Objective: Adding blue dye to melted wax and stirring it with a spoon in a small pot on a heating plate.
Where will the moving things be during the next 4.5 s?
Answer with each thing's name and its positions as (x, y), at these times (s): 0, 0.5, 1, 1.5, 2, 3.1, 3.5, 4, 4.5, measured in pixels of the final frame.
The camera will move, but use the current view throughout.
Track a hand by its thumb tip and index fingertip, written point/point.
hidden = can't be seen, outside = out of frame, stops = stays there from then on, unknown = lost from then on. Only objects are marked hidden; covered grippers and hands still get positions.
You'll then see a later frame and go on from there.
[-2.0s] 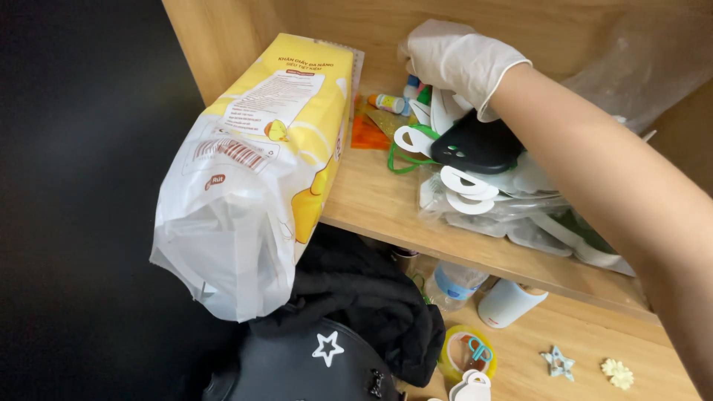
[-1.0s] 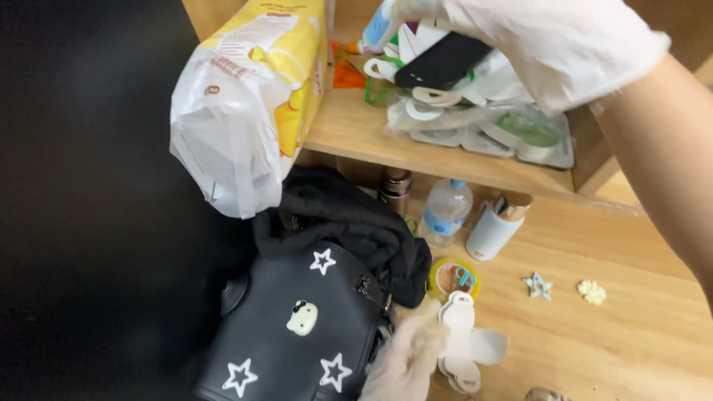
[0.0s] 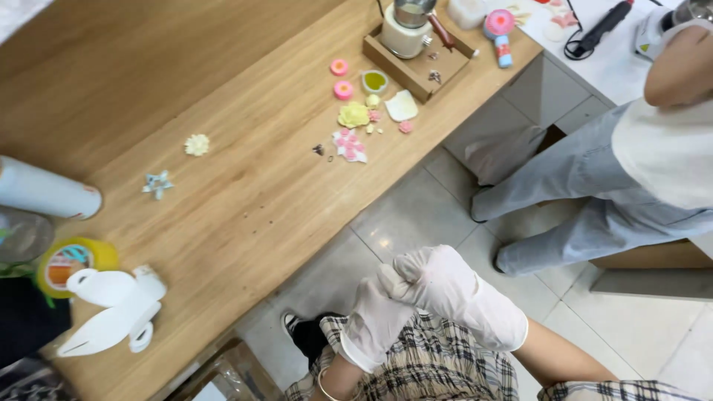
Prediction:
small blue dye bottle: (387, 270) (390, 255) (389, 254) (388, 257) (376, 236) (334, 211) (356, 190) (377, 175) (376, 174)
small blue bottle cap: (397, 260) (409, 247) (435, 232) (464, 217) (494, 201) (462, 176) hidden hidden hidden
metal spoon with wire handle: hidden (411, 181) (411, 181) (411, 181) (411, 181) (373, 173) (421, 178) stops
left hand: (420, 296)/(407, 299) (405, 267)/(394, 243) (396, 263)/(397, 239) (383, 243)/(411, 262) (374, 239)/(392, 237) (339, 221)/(333, 198) (363, 200)/(358, 175) (385, 186)/(378, 163) (383, 181)/(377, 160)
right hand: (383, 278)/(419, 281) (411, 267)/(392, 231) (411, 259)/(399, 239) (418, 272)/(415, 258) (472, 214)/(480, 192) (388, 170)/(383, 155) (469, 179)/(456, 169) (462, 181)/(448, 171) (460, 181)/(447, 170)

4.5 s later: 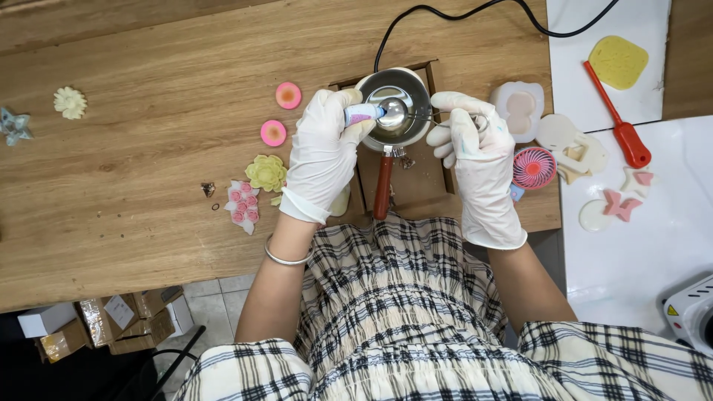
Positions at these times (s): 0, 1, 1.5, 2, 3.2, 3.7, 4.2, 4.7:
small blue dye bottle: (361, 115) (360, 114) (355, 112) (326, 130) (311, 152) stops
metal spoon with wire handle: (411, 116) (409, 115) (410, 112) (407, 100) (403, 103) (402, 96) (398, 98) (398, 92)
left hand: (370, 123)/(359, 97) (369, 121)/(358, 97) (365, 122)/(353, 99) (327, 137)/(326, 115) (308, 161)/(308, 130) (311, 167)/(310, 137) stops
right hand: (460, 112)/(444, 102) (460, 110)/(444, 102) (465, 106)/(449, 98) (436, 88)/(428, 82) (428, 88)/(417, 86) (427, 84)/(418, 77) (425, 84)/(414, 82) (424, 79)/(412, 76)

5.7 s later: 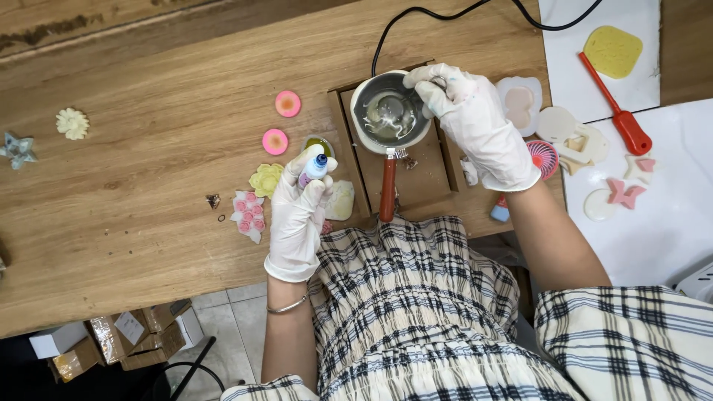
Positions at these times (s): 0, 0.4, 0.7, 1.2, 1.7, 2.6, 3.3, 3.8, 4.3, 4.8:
small blue dye bottle: (314, 169) (314, 170) (316, 168) (315, 168) (315, 167) (313, 168) (315, 167) (317, 167) (314, 185) (314, 185)
metal spoon with wire handle: (403, 102) (405, 97) (395, 106) (399, 115) (404, 97) (394, 107) (390, 108) (399, 111) (401, 96) (403, 88)
left hand: (317, 184)/(313, 155) (316, 184)/(314, 156) (319, 183)/(317, 155) (318, 182)/(316, 156) (316, 181)/(316, 154) (316, 182)/(314, 156) (317, 182)/(317, 156) (318, 182)/(317, 153) (316, 198)/(312, 171) (316, 199)/(312, 173)
right hand: (421, 86)/(411, 84) (422, 81)/(411, 77) (411, 90)/(403, 89) (415, 86)/(407, 84) (414, 79)/(408, 77) (405, 87)/(395, 80) (404, 94)/(398, 89) (410, 93)/(404, 88) (411, 78)/(403, 75) (412, 74)/(404, 69)

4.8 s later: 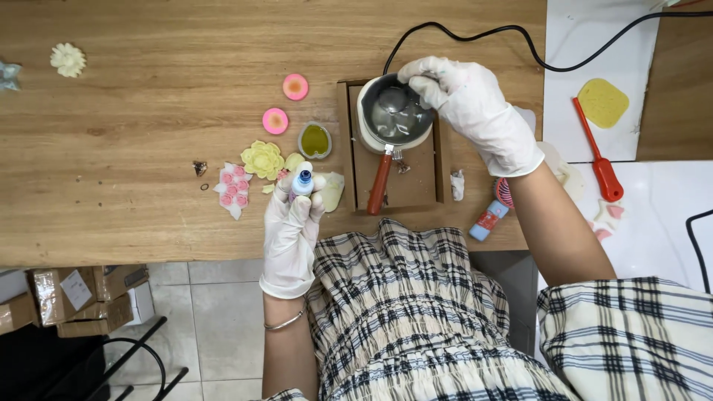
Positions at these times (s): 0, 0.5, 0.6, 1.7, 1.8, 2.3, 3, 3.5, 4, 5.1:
metal spoon with wire handle: (402, 96) (401, 113) (412, 110) (386, 113) (399, 104) (392, 100) (385, 105) (388, 104) (391, 112) (396, 120)
right hand: (413, 83)/(405, 77) (422, 98)/(412, 94) (429, 91)/(420, 87) (405, 106)/(400, 100) (409, 93)/(399, 85) (399, 85)/(392, 80) (389, 89)/(382, 83) (391, 94)/(384, 84) (396, 95)/(391, 90) (407, 104)/(404, 103)

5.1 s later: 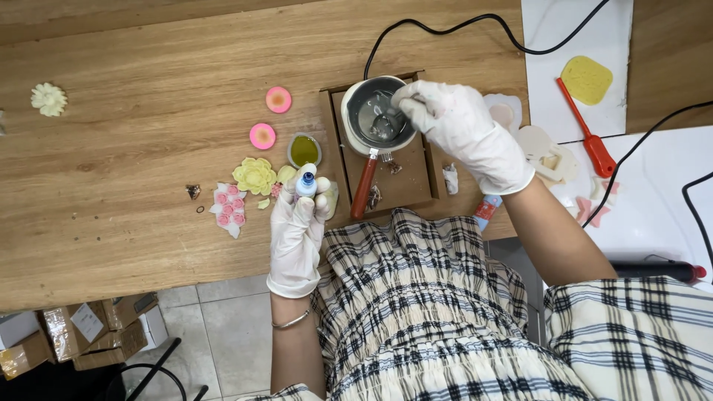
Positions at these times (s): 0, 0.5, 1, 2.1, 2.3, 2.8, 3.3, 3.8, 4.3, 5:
small blue dye bottle: (305, 185) (308, 184) (368, 199) (382, 195) stops
metal spoon with wire handle: (390, 118) (386, 113) (386, 118) (379, 111) (375, 108) (387, 107) (388, 100) (390, 104) (388, 106) (381, 110)
left hand: (306, 200)/(308, 172) (302, 197)/(321, 175) (357, 206)/(376, 192) (371, 201)/(391, 190) stops
right hand: (400, 102)/(397, 101) (403, 98)/(396, 98) (401, 92)/(396, 91) (393, 99)/(391, 94) (390, 101)/(386, 97) (393, 89)/(390, 85) (392, 80)/(389, 78) (396, 87)/(387, 80) (395, 96)/(392, 96) (388, 96)/(385, 99)

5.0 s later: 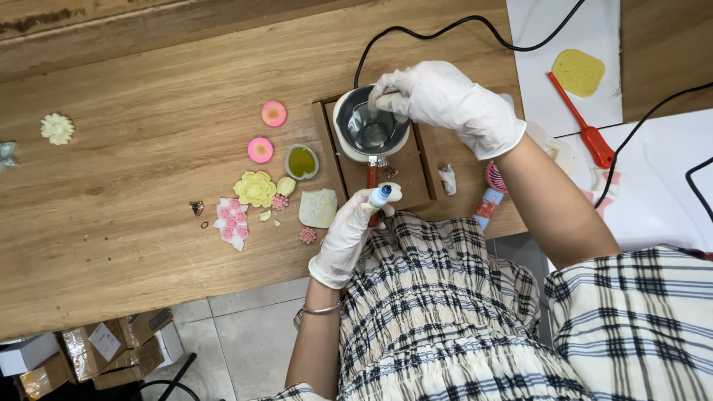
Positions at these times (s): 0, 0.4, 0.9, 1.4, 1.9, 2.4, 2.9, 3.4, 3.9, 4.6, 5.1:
small blue dye bottle: (378, 197) (380, 196) (379, 197) (382, 194) (381, 196) (382, 196) (376, 197) (351, 208) (356, 205) (363, 238) (355, 241)
small blue bottle cap: hidden hidden hidden hidden hidden hidden (457, 114) (437, 146) (411, 190) (386, 229) (374, 231)
left hand: (368, 203)/(389, 192) (368, 202)/(390, 192) (368, 201)/(390, 192) (368, 201)/(389, 191) (370, 200)/(392, 190) (371, 200)/(392, 191) (366, 200)/(389, 192) (337, 212)/(362, 184) (358, 212)/(366, 192) (353, 239)/(373, 234) (350, 241)/(368, 238)
right hand: (379, 102)/(376, 105) (379, 98)/(375, 100) (384, 95)/(379, 94) (377, 101)/(376, 98) (378, 99)/(377, 99) (379, 98)/(378, 101) (435, 63)/(420, 52) (446, 122)/(446, 120) (424, 193)/(431, 171) (396, 252)/(401, 222) (374, 249)/(370, 219)

